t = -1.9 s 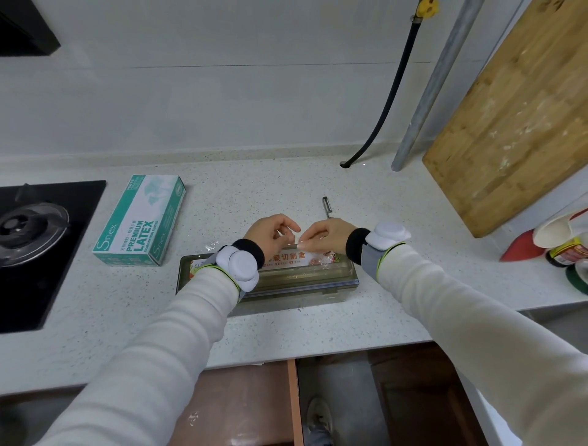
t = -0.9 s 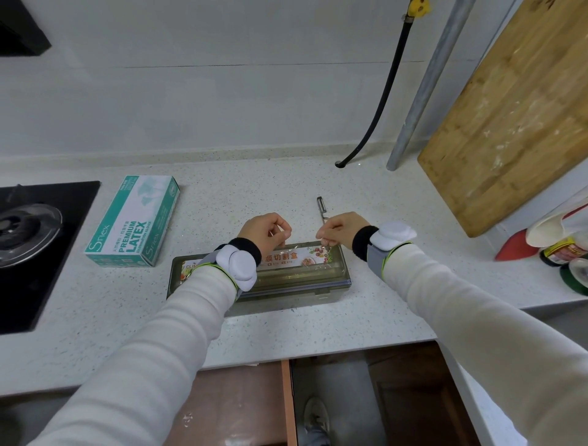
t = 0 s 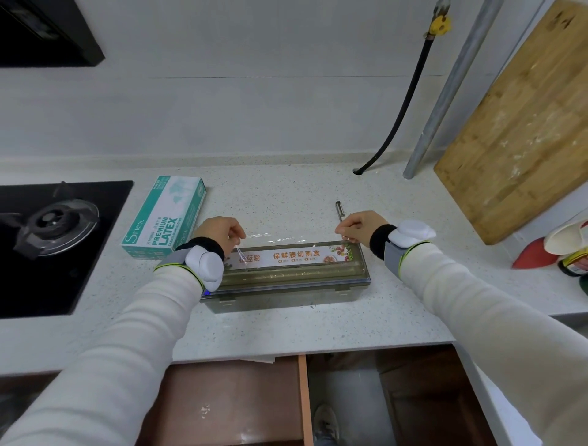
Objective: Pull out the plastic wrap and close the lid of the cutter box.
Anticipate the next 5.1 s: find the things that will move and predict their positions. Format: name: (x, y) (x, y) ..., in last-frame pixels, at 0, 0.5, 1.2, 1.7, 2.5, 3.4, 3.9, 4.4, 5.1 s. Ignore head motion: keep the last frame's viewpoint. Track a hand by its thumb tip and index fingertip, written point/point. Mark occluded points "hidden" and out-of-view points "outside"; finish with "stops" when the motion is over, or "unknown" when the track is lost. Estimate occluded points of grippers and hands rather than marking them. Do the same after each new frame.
left hand: (234, 236)/(241, 237) (206, 247)/(195, 227) (228, 307)/(217, 232) (230, 308)/(217, 234) (229, 303)/(215, 240) (299, 290)/(284, 221) (344, 292)/(329, 227) (342, 295)/(326, 227) (346, 291)/(324, 230)
right hand: (339, 229)/(337, 231) (348, 226)/(361, 215) (243, 306)/(239, 242) (228, 307)/(232, 241) (230, 304)/(233, 243) (311, 291)/(318, 219) (344, 293)/(343, 224) (341, 296)/(337, 228) (341, 291)/(335, 230)

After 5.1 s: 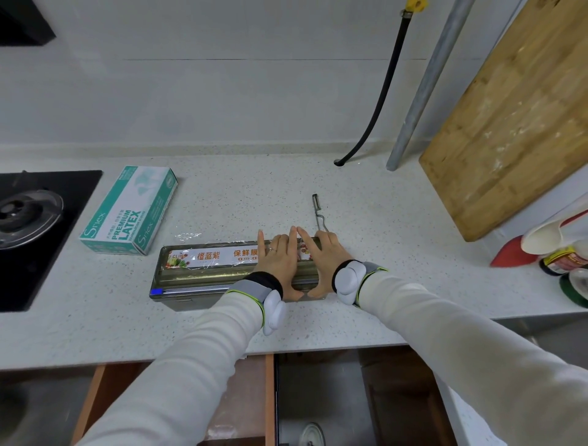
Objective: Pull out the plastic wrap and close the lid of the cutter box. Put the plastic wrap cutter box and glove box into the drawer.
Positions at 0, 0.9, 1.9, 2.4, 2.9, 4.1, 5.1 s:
clear plastic wrap sheet: (228, 240) (228, 240) (235, 217) (226, 216) (231, 253) (246, 268) (236, 265)
left hand: (310, 291)/(289, 226) (293, 278)/(280, 213) (182, 214)/(170, 206) (158, 214)/(171, 207) (153, 270)/(162, 271) (165, 307)/(165, 316) (229, 276)/(228, 291)
right hand: (305, 291)/(301, 226) (294, 280)/(290, 213) (285, 212)/(290, 203) (291, 210)/(289, 206) (288, 251)/(286, 251) (310, 285)/(308, 286) (333, 252)/(334, 260)

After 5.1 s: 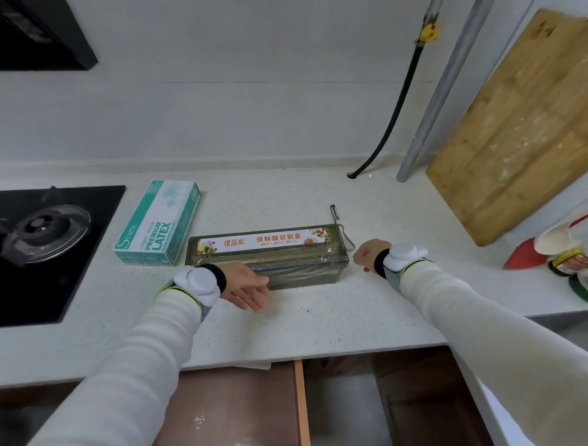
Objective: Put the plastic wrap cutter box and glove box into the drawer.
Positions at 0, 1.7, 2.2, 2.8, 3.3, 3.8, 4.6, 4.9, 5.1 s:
metal peeler: (341, 227) (358, 222) (429, 244) (502, 279) (510, 278) (508, 278) (507, 258) stops
right hand: (362, 256)/(363, 264) (372, 237)/(376, 233) (446, 261)/(451, 265) (526, 297)/(525, 303) (537, 299)/(536, 300) (527, 296)/(521, 294) (461, 237)/(453, 244) (401, 213)/(394, 219) (358, 202)/(356, 209)

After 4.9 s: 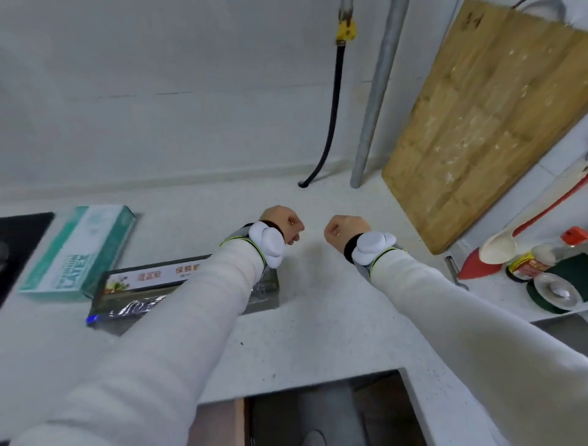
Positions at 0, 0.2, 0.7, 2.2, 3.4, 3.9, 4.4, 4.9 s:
green and white latex glove box: (80, 251) (80, 251) (80, 251) (97, 254) (95, 265) (60, 300) (70, 351) (106, 399)
left hand: (299, 226)/(300, 233) (223, 224)/(225, 233) (81, 250)/(86, 256) (42, 254)/(34, 259) (18, 231)/(47, 261) outside/(19, 288) (15, 299)/(25, 334) (85, 335)/(90, 356)
right hand: (333, 230)/(330, 235) (284, 221)/(286, 228) (160, 230)/(167, 233) (80, 245)/(108, 242) (76, 250)/(101, 253) (32, 280)/(42, 293) (61, 286)/(118, 287) (78, 329)/(101, 352)

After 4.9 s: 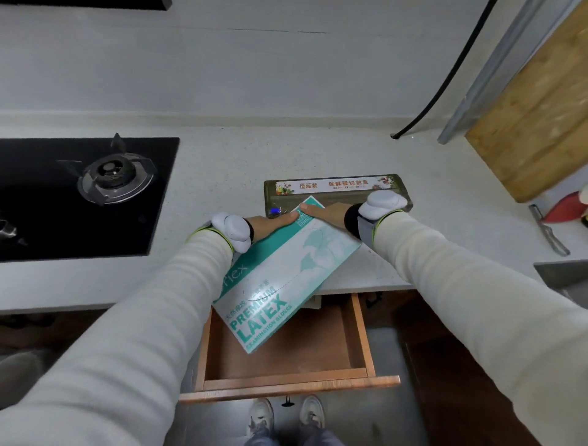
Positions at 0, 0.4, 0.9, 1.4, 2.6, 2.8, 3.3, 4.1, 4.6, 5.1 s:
green and white latex glove box: (283, 273) (275, 301) (314, 329) (326, 367) (281, 338) (281, 331) (286, 321) (286, 311) (303, 308) (303, 308)
left hand: (297, 213)/(288, 233) (316, 250)/(313, 266) (288, 274)/(279, 298) (275, 317)/(276, 334) (250, 327)/(246, 333) (252, 326)/(245, 329) (251, 328)/(246, 322) (254, 318)/(246, 310) (260, 316)/(255, 323) (299, 245)/(298, 258)
right hand: (295, 206)/(308, 226) (315, 235)/(338, 250) (346, 272)/(364, 296) (351, 301)/(366, 325) (313, 324)/(336, 318) (313, 326)/(331, 314) (314, 326)/(328, 307) (313, 317)/(332, 300) (330, 315)/(336, 311) (352, 255)/(353, 263)

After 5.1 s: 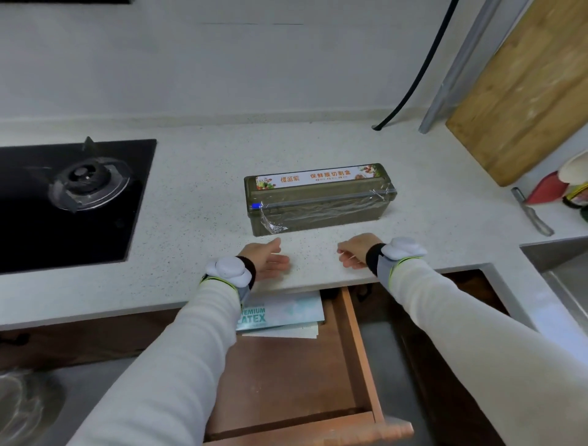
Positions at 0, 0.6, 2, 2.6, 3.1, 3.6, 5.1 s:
olive plastic wrap cutter box: (319, 198) (319, 198) (310, 217) (286, 255) (282, 304) (278, 346) (274, 366)
left hand: (282, 239)/(283, 253) (315, 200)/(314, 209) (302, 218)/(303, 231) (274, 260)/(273, 267) (274, 314)/(273, 321) (278, 382)/(270, 370) (273, 387)/(273, 388)
right hand: (338, 246)/(339, 255) (332, 169)/(335, 177) (304, 185)/(316, 197) (279, 221)/(292, 231) (273, 267)/(286, 272) (265, 312)/(279, 313) (268, 341)/(283, 351)

